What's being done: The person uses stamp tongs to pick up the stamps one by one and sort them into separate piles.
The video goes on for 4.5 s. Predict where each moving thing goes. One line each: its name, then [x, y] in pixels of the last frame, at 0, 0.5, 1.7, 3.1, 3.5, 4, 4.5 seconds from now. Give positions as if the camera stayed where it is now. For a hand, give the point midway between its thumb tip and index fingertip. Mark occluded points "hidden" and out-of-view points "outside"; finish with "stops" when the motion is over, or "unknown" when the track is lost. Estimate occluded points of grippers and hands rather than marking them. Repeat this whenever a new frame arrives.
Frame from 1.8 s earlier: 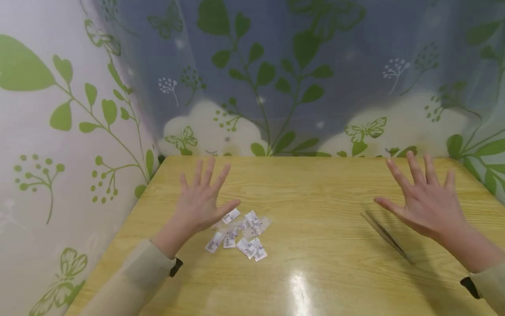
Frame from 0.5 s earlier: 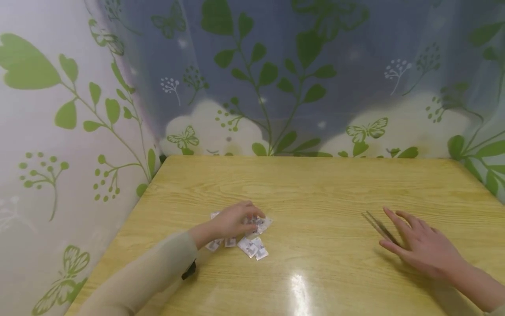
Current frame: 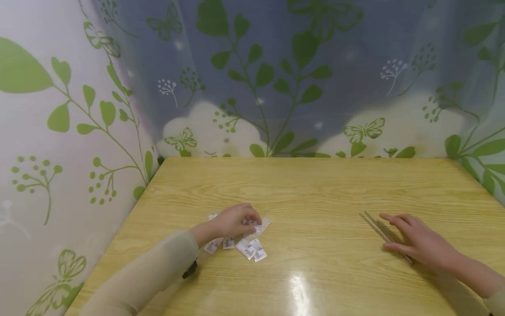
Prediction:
metal stamp tongs: [383, 233] [382, 229] [377, 214] [307, 212] [294, 219] [290, 220] [288, 217]
right hand: [375, 226] [374, 226] [373, 212] [303, 210] [291, 217] [287, 218] [286, 215]

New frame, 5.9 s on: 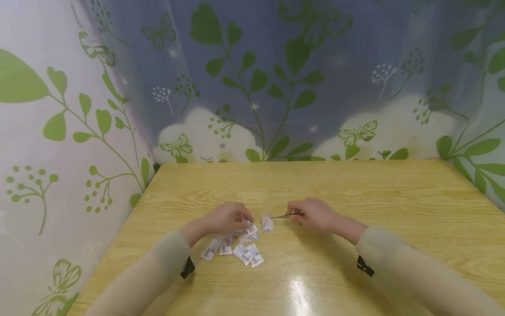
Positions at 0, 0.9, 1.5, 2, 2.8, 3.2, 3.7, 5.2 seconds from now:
metal stamp tongs: [290, 214] [298, 185] [299, 181] [298, 180] [297, 184] [301, 185] [297, 191] [265, 213]
small pale translucent stamp: [267, 223] [282, 191] [281, 185] stops
right hand: [288, 214] [299, 185] [298, 181] [296, 180] [297, 183] [300, 185] [295, 190] [265, 211]

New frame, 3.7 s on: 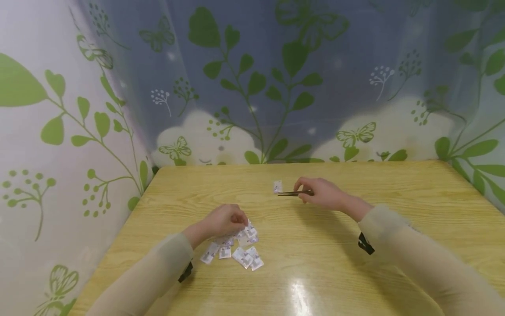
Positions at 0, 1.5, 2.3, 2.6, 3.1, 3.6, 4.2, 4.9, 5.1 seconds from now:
metal stamp tongs: [296, 193] [264, 216] [267, 219] [265, 219] [271, 207] [298, 201] [309, 222] [304, 228] [304, 226]
white stamp with purple print: [249, 229] [249, 229] [247, 230] [247, 229] [252, 217] [275, 210] [286, 232] [284, 239] [284, 239]
left hand: [246, 223] [245, 224] [246, 224] [247, 223] [244, 222] [244, 236] stops
right hand: [294, 193] [265, 214] [267, 216] [266, 216] [271, 205] [296, 200] [306, 220] [303, 225] [303, 224]

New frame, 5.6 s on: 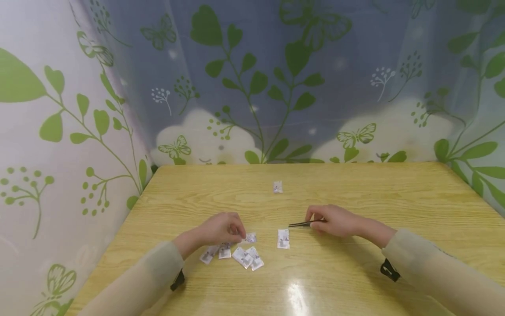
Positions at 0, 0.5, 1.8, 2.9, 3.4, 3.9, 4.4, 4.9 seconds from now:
metal stamp tongs: [307, 223] [303, 209] [271, 226] [266, 228] [268, 227] [277, 223] [276, 231] [270, 232]
small pale translucent stamp: [249, 239] [249, 238] [248, 239] [249, 238] [251, 236] [258, 229] [258, 234] [253, 235]
right hand: [306, 221] [300, 208] [271, 224] [267, 226] [269, 223] [277, 220] [276, 228] [271, 229]

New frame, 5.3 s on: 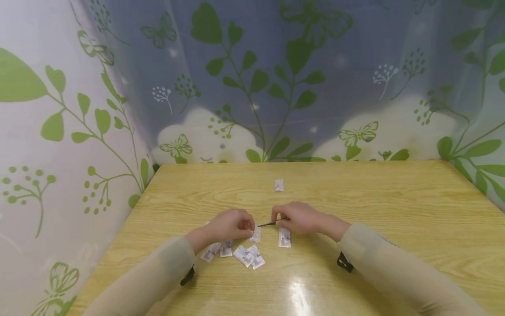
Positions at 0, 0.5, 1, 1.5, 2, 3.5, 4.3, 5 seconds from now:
metal stamp tongs: [274, 223] [275, 221] [291, 199] [308, 189] [304, 187] [307, 195] [287, 217] [266, 245]
small pale translucent stamp: [256, 233] [256, 233] [270, 209] [286, 198] [286, 197] [283, 194] stops
left hand: [253, 229] [253, 228] [240, 245] stops
right hand: [274, 220] [276, 217] [291, 198] [305, 189] [302, 186] [305, 195] [285, 216] [268, 242]

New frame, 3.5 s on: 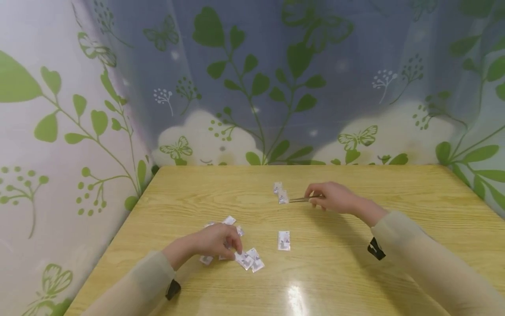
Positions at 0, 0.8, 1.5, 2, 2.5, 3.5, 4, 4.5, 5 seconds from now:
metal stamp tongs: [307, 198] [287, 220] [266, 248] [261, 247] [257, 247] [257, 245] [260, 240] [273, 226] [285, 211]
white stamp with purple print: [244, 260] [243, 258] [244, 260] [244, 259] [245, 260] [244, 260] [244, 254] [257, 235] [269, 219]
white stamp with purple print: [256, 261] [256, 261] [256, 261] [256, 261] [256, 261] [256, 261] [256, 261] [261, 244] [260, 242]
left hand: [238, 251] [238, 250] [238, 251] [237, 251] [236, 251] [236, 249] [236, 244] [247, 231] [261, 220]
right hand: [305, 198] [285, 219] [268, 244] [263, 244] [259, 243] [259, 240] [262, 236] [274, 222] [284, 210]

